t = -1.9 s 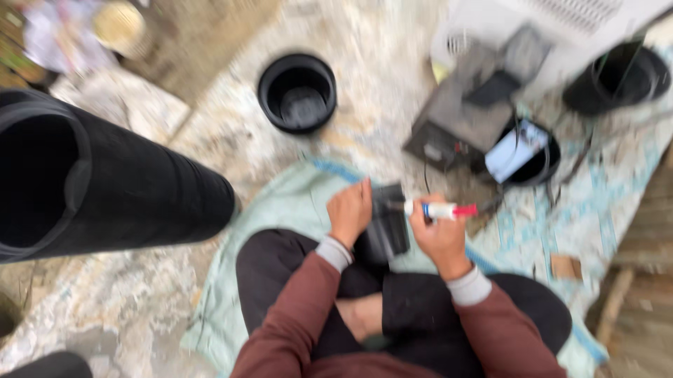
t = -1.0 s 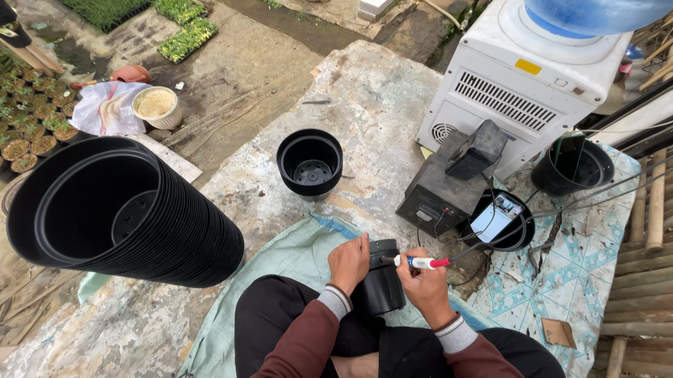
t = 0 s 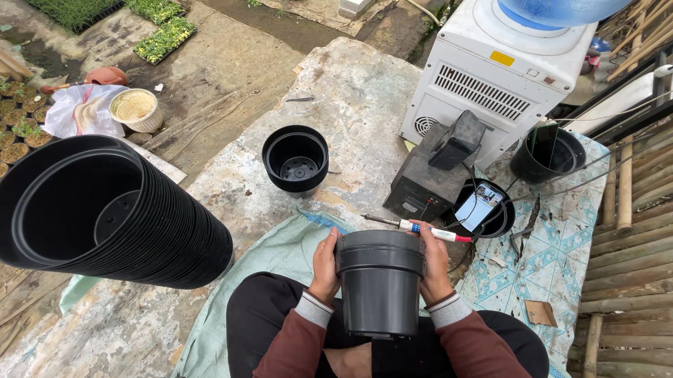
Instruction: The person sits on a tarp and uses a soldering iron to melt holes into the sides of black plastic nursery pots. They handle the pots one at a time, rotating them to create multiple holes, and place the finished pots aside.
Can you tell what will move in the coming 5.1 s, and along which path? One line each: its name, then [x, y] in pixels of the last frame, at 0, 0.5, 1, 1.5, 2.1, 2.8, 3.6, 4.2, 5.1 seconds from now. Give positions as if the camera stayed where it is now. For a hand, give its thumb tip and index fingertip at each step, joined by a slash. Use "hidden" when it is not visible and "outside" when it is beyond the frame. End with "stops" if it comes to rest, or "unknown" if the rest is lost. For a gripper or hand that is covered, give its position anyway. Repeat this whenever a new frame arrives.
white soldering iron with red end: [423, 228] [430, 227] [428, 231] [427, 230] [438, 232] [462, 232] [464, 237] [469, 236] [453, 242]
black plastic nursery pot: [380, 292] [391, 287] [405, 293] [405, 294] [395, 293] [358, 285] [308, 204] outside hidden
dusty grey-green plastic pot: [380, 240] [385, 235] [386, 240] [387, 241] [390, 246] [360, 240] [320, 249] outside [75, 196]
left hand: [333, 223]/[346, 240] [335, 227]/[355, 241] [362, 255]/[373, 257] [365, 259]/[376, 260] [348, 242]/[361, 247] [313, 223]/[327, 239] [270, 238]/[294, 219] [2, 305]/outside [153, 218]/[125, 218]
right hand: [426, 218]/[411, 215] [429, 211]/[410, 211] [422, 209]/[401, 206] [416, 211]/[397, 210] [429, 220]/[418, 224] [455, 223]/[444, 221] [459, 228]/[447, 228] [466, 227]/[454, 226] [447, 234]/[437, 235]

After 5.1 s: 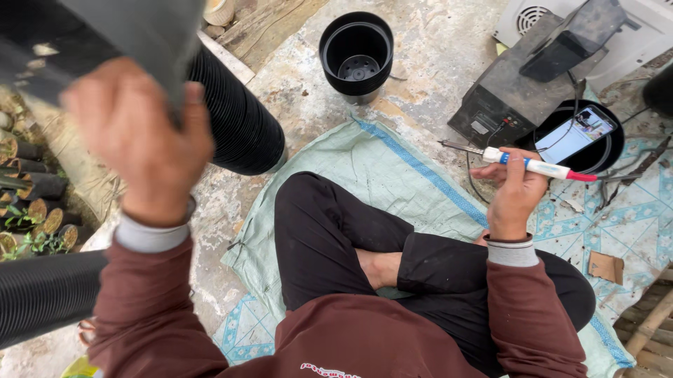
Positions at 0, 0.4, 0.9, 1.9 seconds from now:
white soldering iron with red end: [524, 163] [520, 164] [512, 156] [538, 154]
dusty grey-green plastic pot: [110, 42] [360, 2] [362, 32] [352, 5]
black plastic nursery pot: [355, 53] [355, 53] [355, 53] [385, 24]
left hand: [188, 80]/[161, 74] [372, 47]/[373, 43] [393, 67]/[378, 58] [372, 39]/[356, 35]
right hand: [518, 152]/[505, 152] [510, 151]/[499, 150] [504, 143]/[490, 143] [533, 143]/[525, 131]

